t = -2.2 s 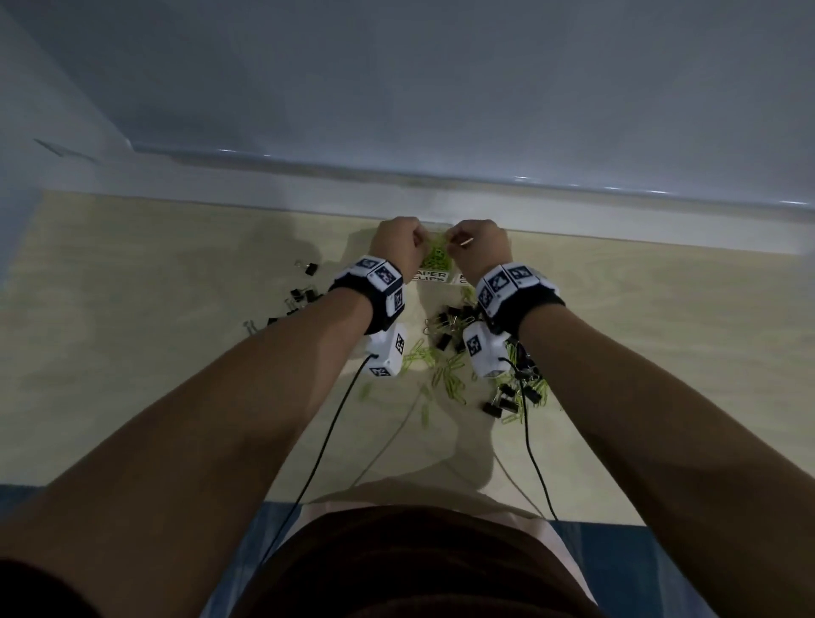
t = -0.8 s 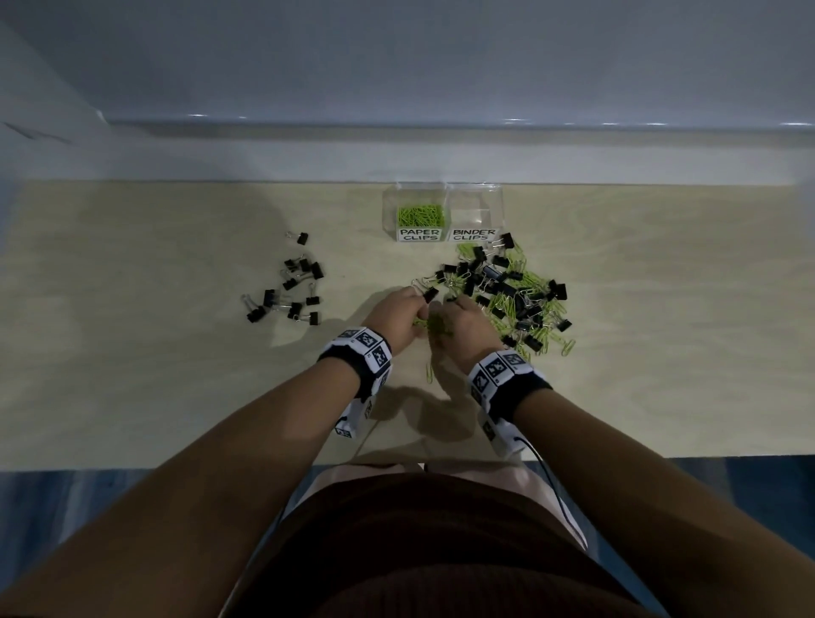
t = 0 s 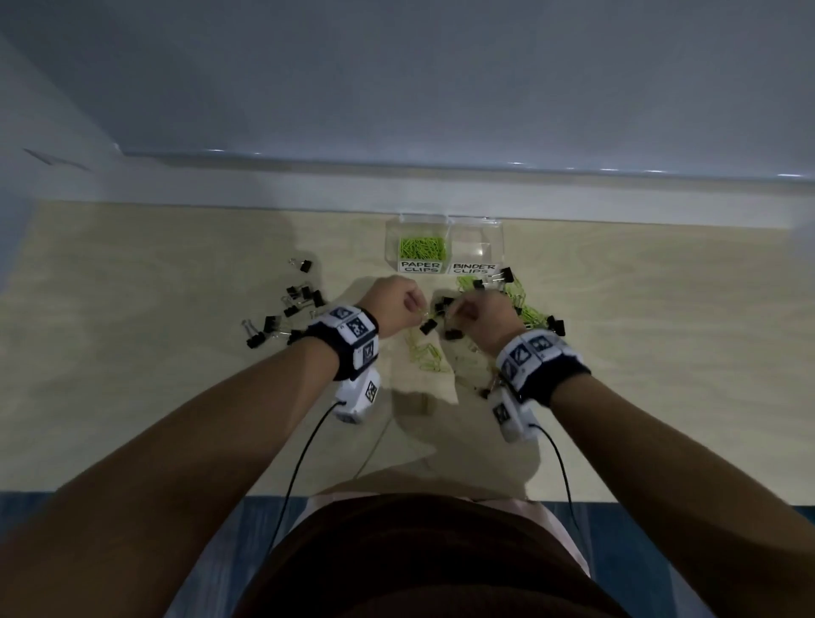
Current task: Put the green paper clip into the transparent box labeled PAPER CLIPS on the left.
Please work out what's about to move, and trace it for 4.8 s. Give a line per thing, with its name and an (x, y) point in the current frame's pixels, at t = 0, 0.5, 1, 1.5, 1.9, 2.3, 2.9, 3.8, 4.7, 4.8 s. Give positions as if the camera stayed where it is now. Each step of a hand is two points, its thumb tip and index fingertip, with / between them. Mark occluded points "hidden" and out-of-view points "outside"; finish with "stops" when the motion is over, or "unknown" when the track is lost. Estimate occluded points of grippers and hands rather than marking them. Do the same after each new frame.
black binder clip: (428, 326) (428, 326) (429, 325) (390, 317) (359, 311) stops
black binder clip: hidden hidden hidden hidden (462, 340) (403, 315) (383, 298) stops
black binder clip: hidden hidden hidden hidden (457, 301) (457, 301) (453, 303) (383, 277) stops
black binder clip: hidden hidden hidden hidden hidden hidden hidden (439, 294) (401, 287) (401, 287)
black binder clip: hidden hidden hidden hidden hidden hidden hidden hidden (448, 326) (418, 313)
left hand: (420, 319)/(422, 309) (425, 232)/(425, 221) (431, 328)/(424, 321) (391, 322)/(391, 313) (470, 342)/(459, 326) (409, 319)/(409, 301) (435, 313)/(444, 301) (434, 297)/(434, 291) (451, 327)/(456, 319) (418, 314)/(424, 304)
right hand: (461, 320)/(449, 321) (453, 244)/(441, 246) (444, 313)/(436, 304) (453, 319)/(449, 310) (532, 317)/(540, 312) (470, 336)/(474, 316) (507, 308)/(513, 308) (496, 318)/(485, 307) (496, 348)/(492, 336) (495, 350)/(487, 333)

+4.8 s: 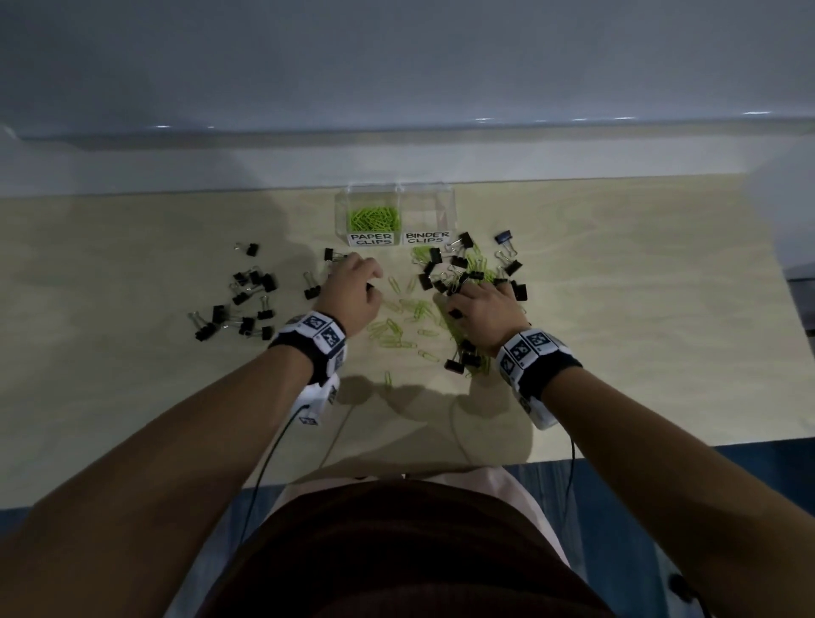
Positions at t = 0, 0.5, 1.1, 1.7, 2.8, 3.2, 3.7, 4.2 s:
black binder clip: (371, 288) (350, 282) stops
black binder clip: (436, 255) (437, 255) (357, 266) stops
black binder clip: (455, 366) (455, 366) (455, 366) (419, 352) (323, 299) stops
left hand: (373, 290)/(380, 279) (424, 289)/(435, 275) (418, 306)/(413, 296) (427, 359)/(431, 347) (453, 310)/(455, 303) (351, 289)/(358, 275) (403, 332)/(410, 300) (417, 379)/(411, 311)
right hand: (455, 320)/(447, 303) (471, 279)/(470, 284) (497, 330)/(488, 316) (471, 362)/(462, 350) (509, 333)/(493, 314) (487, 341)/(475, 326) (479, 359)/(475, 336) (511, 339)/(520, 321)

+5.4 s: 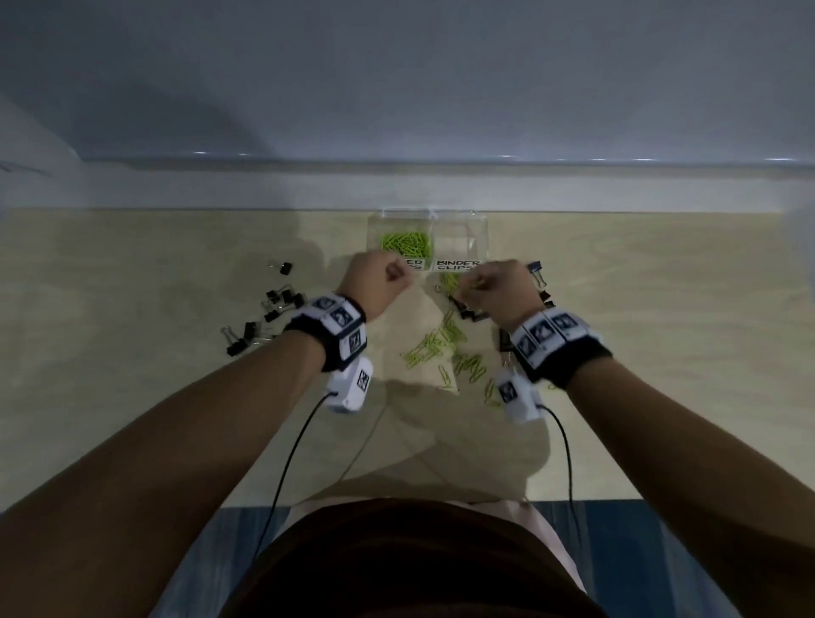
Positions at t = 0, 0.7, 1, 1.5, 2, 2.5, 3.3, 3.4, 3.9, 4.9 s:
black binder clip: hidden hidden hidden hidden hidden (520, 387) (522, 394) (520, 389) (595, 363) hidden
bunch of green paper clips: hidden (429, 345) (433, 348) (428, 351) (399, 236) hidden hidden hidden hidden hidden
left hand: (410, 278)/(409, 276) (423, 366)/(427, 327) (439, 363)/(432, 337) (427, 352)/(428, 347) (398, 238)/(397, 231) (481, 329)/(493, 320) (471, 325)/(475, 326) (470, 327)/(474, 323) (490, 325)/(488, 313) (475, 314)/(473, 303)
right hand: (462, 294)/(459, 291) (454, 358)/(436, 329) (460, 358)/(448, 339) (465, 344)/(459, 341) (429, 227)/(416, 221) (527, 381)/(509, 377) (508, 391)/(521, 384) (506, 387)/(515, 380) (579, 359)/(582, 351) (559, 353)/(550, 350)

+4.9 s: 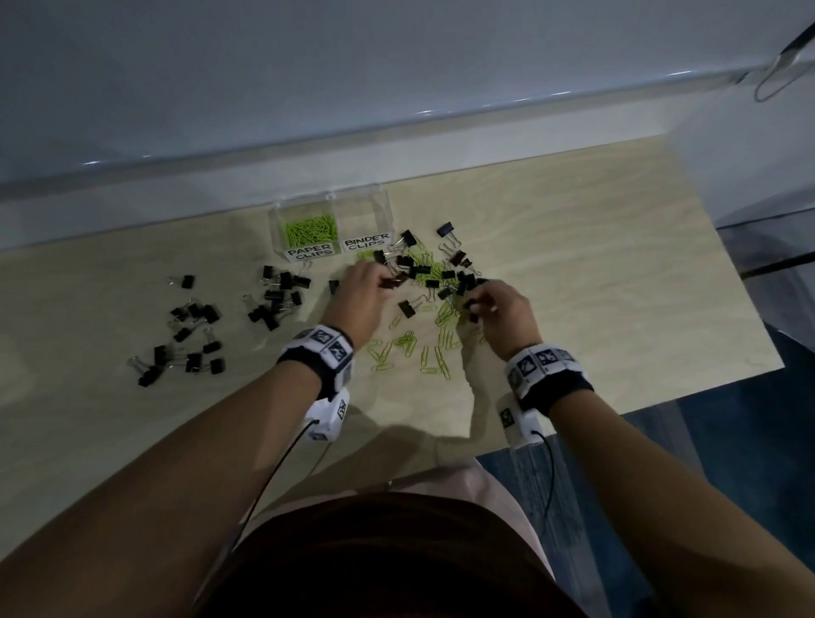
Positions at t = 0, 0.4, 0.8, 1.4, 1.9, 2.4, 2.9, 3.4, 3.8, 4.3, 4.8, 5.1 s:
black binder clip: (406, 308) (406, 308) (398, 303) (333, 288) stops
bunch of green paper clips: hidden hidden hidden (398, 344) (393, 333) (374, 327) (289, 224) hidden hidden hidden hidden hidden
bunch of green paper clips: hidden hidden hidden hidden hidden hidden hidden (395, 328) (395, 328) (407, 333) (401, 296) (314, 218)
left hand: (392, 287)/(388, 276) (383, 302)/(377, 284) (406, 304)/(404, 290) (373, 348)/(368, 322) (399, 361)/(382, 316) (365, 329)/(370, 323) (287, 234)/(289, 229) (351, 316)/(356, 286) (386, 334)/(388, 307) (399, 338)/(397, 325) (366, 305)/(361, 307) (290, 215)/(287, 219)
right hand: (481, 307)/(472, 306) (504, 294)/(503, 286) (479, 316)/(471, 308) (433, 350)/(438, 330) (413, 368)/(413, 319) (421, 324)/(416, 324) (319, 221)/(308, 210) (429, 365)/(417, 315) (420, 343)/(414, 322) (420, 346)/(412, 333) (409, 296)/(405, 298) (314, 213)/(312, 213)

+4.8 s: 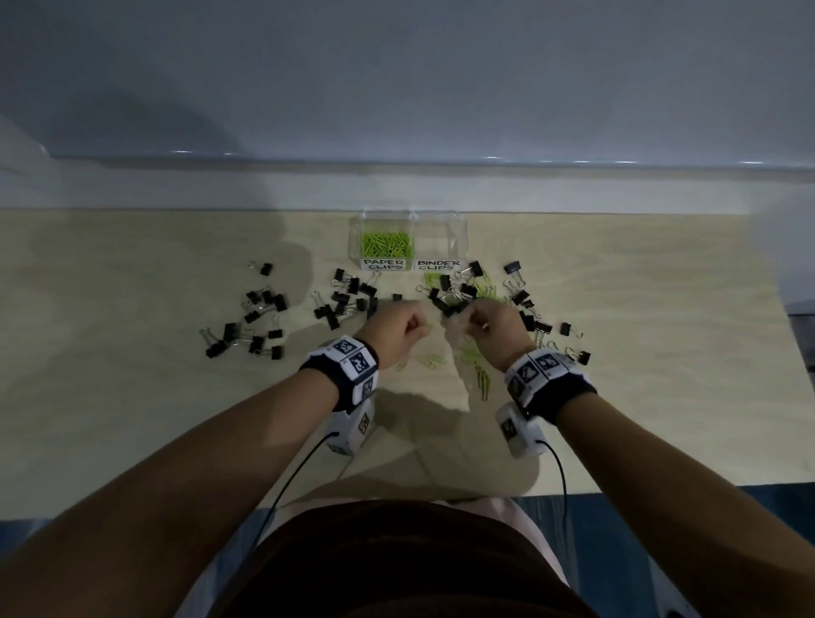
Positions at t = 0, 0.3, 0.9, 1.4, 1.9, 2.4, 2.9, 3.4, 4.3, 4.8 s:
bunch of green paper clips: (463, 324) (400, 235) hidden hidden hidden hidden hidden hidden hidden hidden
left hand: (429, 325)/(422, 326) (380, 228)/(375, 232) (404, 308)/(412, 290) (434, 359)/(437, 337) (437, 360)/(436, 354) (429, 350)/(427, 345) (381, 235)/(379, 231) (437, 307)/(445, 293) (393, 320)/(397, 311) (439, 298)/(451, 291)
right hand: (470, 326)/(466, 326) (400, 231)/(399, 231) (491, 385)/(480, 349) (467, 363)/(472, 344) (465, 353)/(466, 354) (468, 348)/(463, 341) (403, 229)/(400, 225) (472, 305)/(462, 295) (451, 326)/(446, 326) (471, 322)/(469, 318)

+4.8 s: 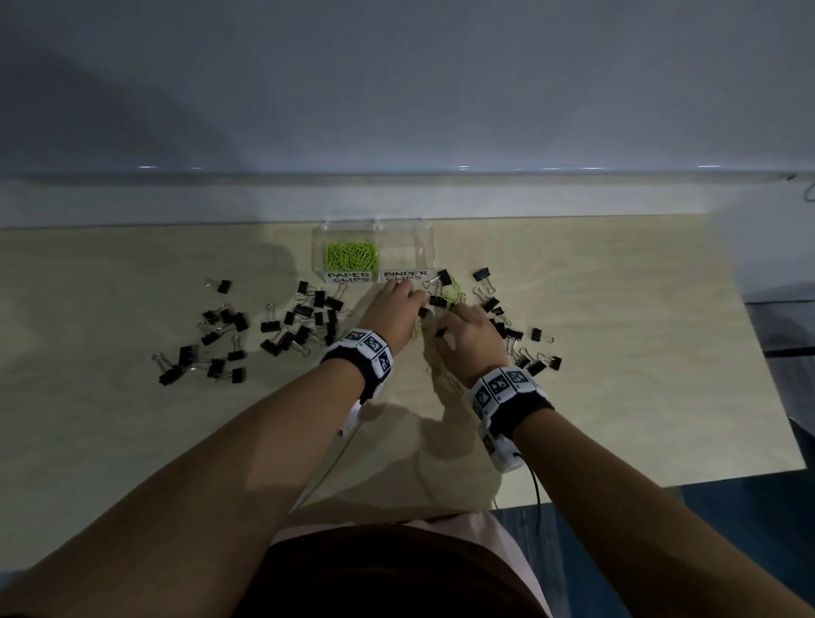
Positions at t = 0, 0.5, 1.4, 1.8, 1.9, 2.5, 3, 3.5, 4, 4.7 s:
black binder clip: (444, 276) (444, 276) (444, 276) (444, 276) (447, 279) (520, 283) (533, 301) stops
left hand: (408, 310)/(420, 301) (417, 319)/(410, 314) (378, 369)/(382, 362) (443, 320)/(460, 305) (440, 331)/(458, 309) (414, 344)/(413, 338) (361, 333)/(363, 323) (434, 366)/(451, 340) (447, 338)/(463, 324) (431, 351)/(436, 339)
right hand: (441, 334)/(439, 329) (443, 293)/(446, 294) (510, 283)/(504, 286) (469, 280)/(458, 271) (455, 281)/(441, 276) (516, 287)/(518, 280) (477, 320)/(481, 314) (530, 336)/(527, 328) (489, 343)/(485, 337) (503, 337)/(481, 322)

